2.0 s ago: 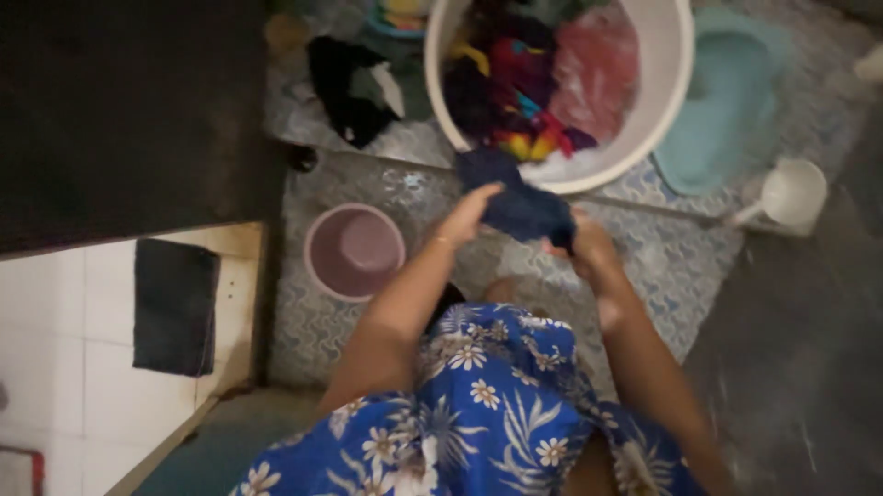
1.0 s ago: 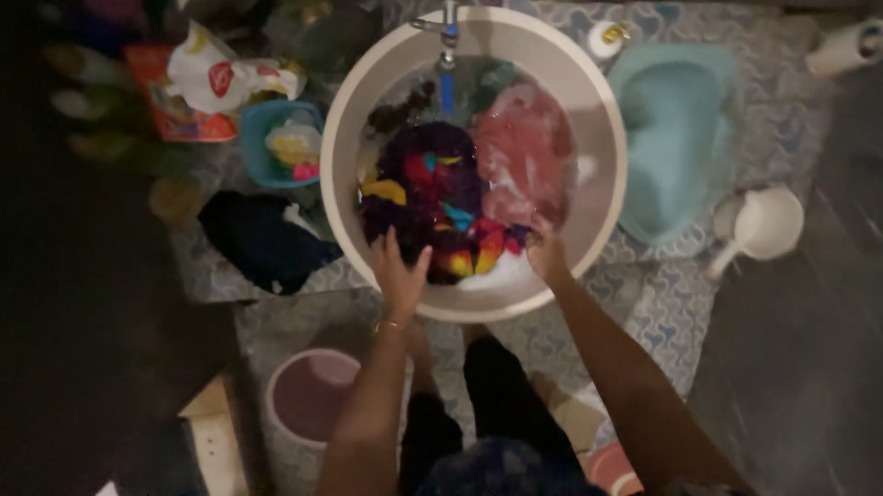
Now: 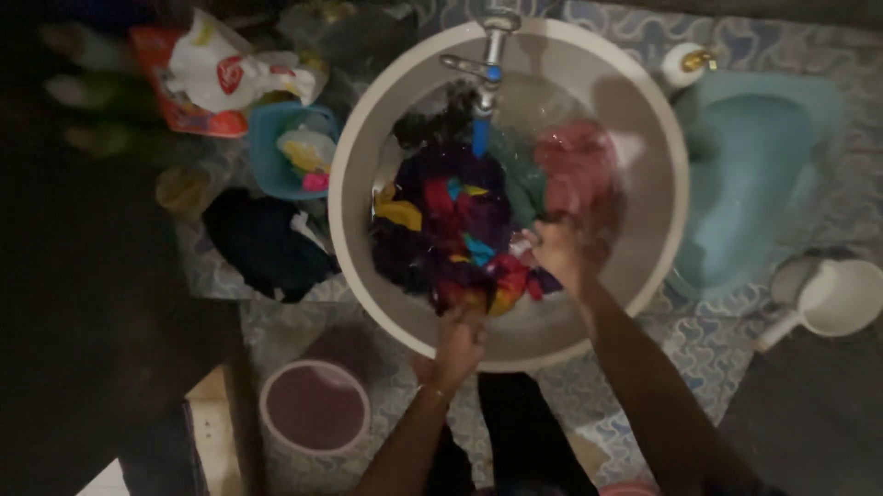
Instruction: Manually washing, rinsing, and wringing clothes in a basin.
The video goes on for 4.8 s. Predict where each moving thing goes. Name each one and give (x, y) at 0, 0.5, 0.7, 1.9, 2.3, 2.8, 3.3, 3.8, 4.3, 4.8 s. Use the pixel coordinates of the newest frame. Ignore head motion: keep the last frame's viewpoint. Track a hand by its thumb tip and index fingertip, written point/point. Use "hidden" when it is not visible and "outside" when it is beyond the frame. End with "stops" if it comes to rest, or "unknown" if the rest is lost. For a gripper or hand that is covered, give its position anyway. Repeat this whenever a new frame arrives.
green garment: (521, 186) (520, 330) outside outside outside outside (463, 468) (209, 364) (278, 256) (278, 256)
dark brown garment: (435, 121) (435, 121) (435, 121) (435, 121) (435, 121) (435, 121) (435, 121) (435, 121) (435, 121) (435, 141)
left hand: (480, 328)/(475, 312) (545, 338)/(484, 274) (595, 422)/(598, 377) outside outside outside (412, 483)/(408, 443) (190, 412)/(156, 410) (359, 269)/(346, 274) (355, 269)/(341, 274)
right hand: (523, 230)/(535, 233) (527, 361)/(541, 353) outside outside outside outside outside/(499, 488) (277, 468)/(224, 460) (428, 213)/(421, 185) (412, 194)/(402, 159)

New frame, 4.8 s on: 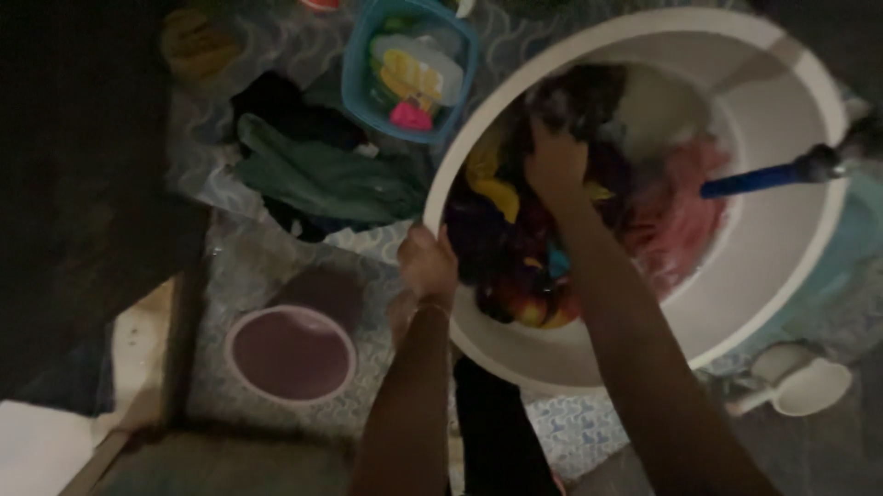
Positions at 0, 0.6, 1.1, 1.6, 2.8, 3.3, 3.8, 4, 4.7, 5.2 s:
dark brown garment: (577, 99) (548, 232) (611, 486) outside outside outside outside outside outside outside
left hand: (442, 224)/(424, 224) (481, 294)/(460, 244) (591, 485)/(659, 486) outside outside outside outside outside outside outside
right hand: (529, 153)/(537, 106) (541, 310)/(546, 295) outside outside outside outside unknown

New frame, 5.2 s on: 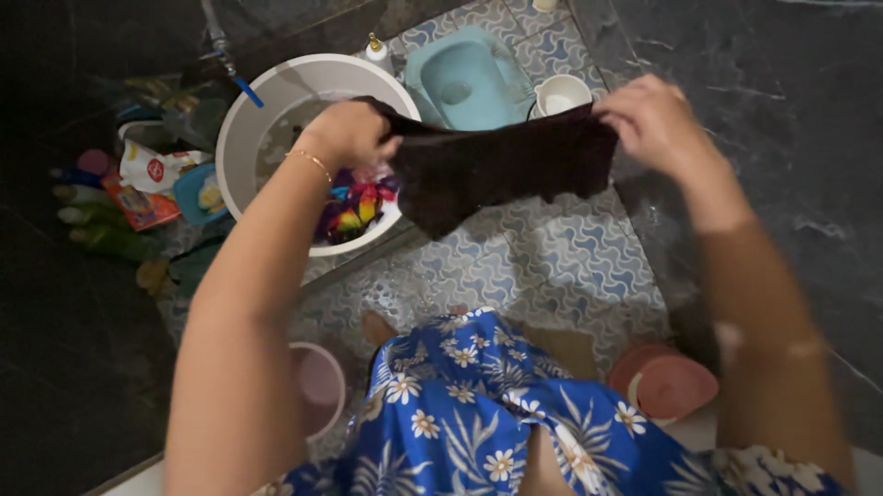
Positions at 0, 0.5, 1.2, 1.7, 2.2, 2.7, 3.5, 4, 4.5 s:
dark brown garment: (497, 163) (501, 154) (546, 157) (539, 176) (538, 187) (543, 184) (504, 162) (471, 154) (476, 166)
left hand: (393, 138)/(373, 133) (508, 102)/(492, 46) (509, 149)/(527, 101) (577, 120)/(553, 74) (585, 134)/(563, 132) (588, 125)/(569, 115) (532, 209)/(534, 185) (527, 162)/(523, 152) (541, 176)/(539, 161)
right hand: (604, 130)/(594, 117) (501, 92)/(506, 70) (647, 162)/(643, 141) (524, 192)/(538, 137) (505, 190)/(511, 163) (508, 168)/(524, 137) (492, 189)/(501, 129) (531, 182)/(480, 176) (516, 217)/(519, 189)

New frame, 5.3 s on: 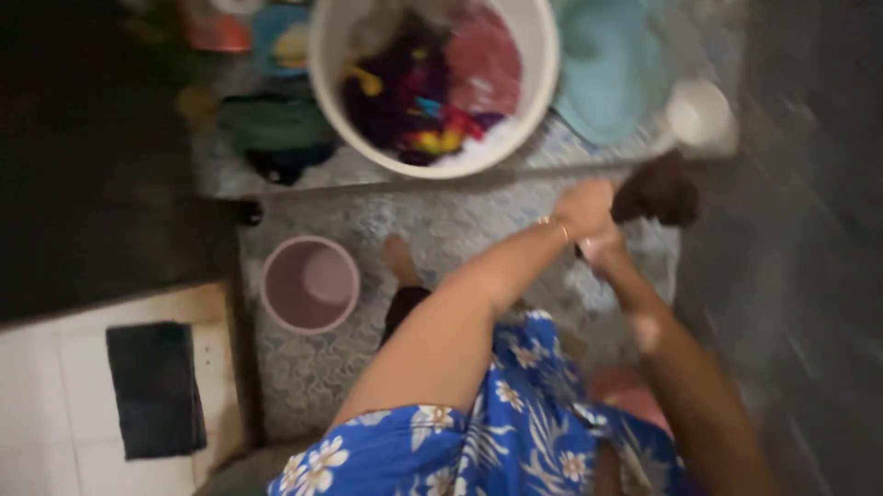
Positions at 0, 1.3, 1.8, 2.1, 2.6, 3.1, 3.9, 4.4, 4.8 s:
dark brown garment: (648, 196) (241, 133) stops
black and white patterned garment: hidden (392, 14) (415, 22) (394, 26) (410, 27) (503, 81) (644, 194) (691, 193) (590, 219)
left hand: (605, 213)/(605, 202) (336, 125)/(320, 135) (341, 114)/(332, 125) (341, 108)/(330, 121) (380, 111)/(336, 97) (471, 99)/(493, 61) (702, 158)/(698, 156) (746, 176)/(716, 189) (628, 179)/(609, 181)
right hand: (579, 218)/(575, 203) (433, 103)/(434, 88) (409, 44)/(432, 12) (403, 44)/(408, 42) (431, 59)/(436, 54) (568, 99)/(560, 100) (599, 208)/(614, 185) (626, 210)/(635, 199) (564, 229)/(575, 207)

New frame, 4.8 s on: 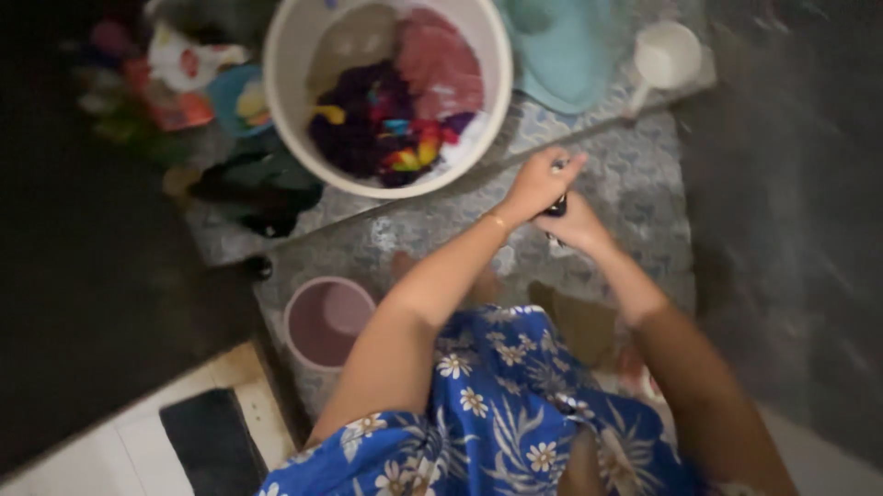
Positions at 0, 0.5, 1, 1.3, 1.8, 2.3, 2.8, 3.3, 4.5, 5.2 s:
black and white patterned garment: (556, 200) (379, 211) (199, 195) (247, 149) stops
black garment: hidden hidden hidden hidden hidden (412, 90) (419, 118) (386, 89) (323, 39) (363, 46)
left hand: (577, 156)/(563, 161) (346, 228)/(344, 217) (209, 217)/(180, 210) (323, 183)/(315, 197) (311, 169)/(296, 177) (310, 163)/(293, 171) (327, 175)/(302, 174) (383, 139)/(368, 119) outside (302, 20)/outside
right hand: (535, 215)/(540, 191) (388, 194)/(391, 190) (259, 201)/(244, 187) (374, 139)/(374, 131) (387, 49)/(383, 33) (419, 99)/(420, 83) (436, 133)/(442, 130) (410, 45)/(407, 47) outside outside

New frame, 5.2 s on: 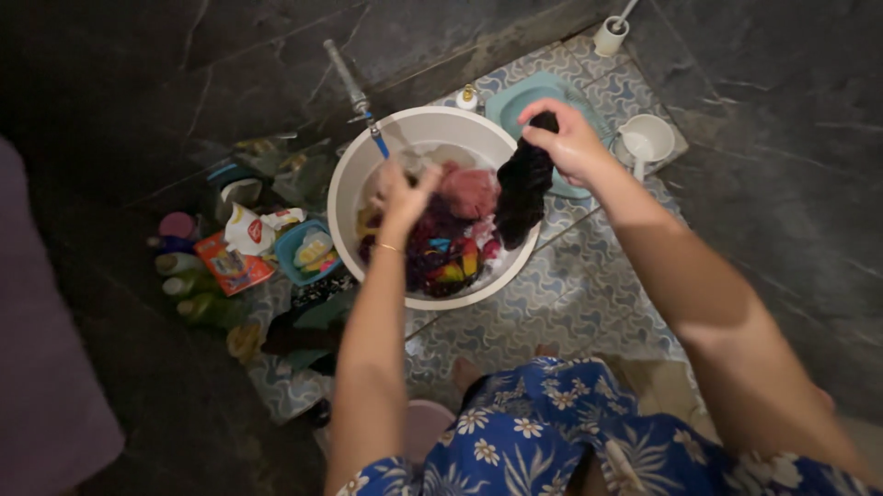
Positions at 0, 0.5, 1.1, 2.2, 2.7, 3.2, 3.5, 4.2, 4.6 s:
black garment: (524, 182) (674, 146) (775, 227) (769, 229) (817, 178) (792, 166) (791, 176) (521, 273) (323, 326)
left hand: (435, 172)/(401, 147) (580, 182)/(588, 146) (762, 180)/(743, 136) (814, 198)/(808, 175) (746, 165)/(753, 161) (714, 186)/(703, 168) (718, 194)/(708, 193) (492, 291)/(490, 293) (293, 359)/(288, 362)
right hand: (524, 134)/(524, 122) (793, 80)/(817, 50) (830, 224)/(784, 158) (720, 217)/(735, 197) (791, 181)/(832, 139) (774, 182)/(781, 172) (767, 191)/(774, 183) (525, 281)/(526, 254) (373, 329)/(358, 286)

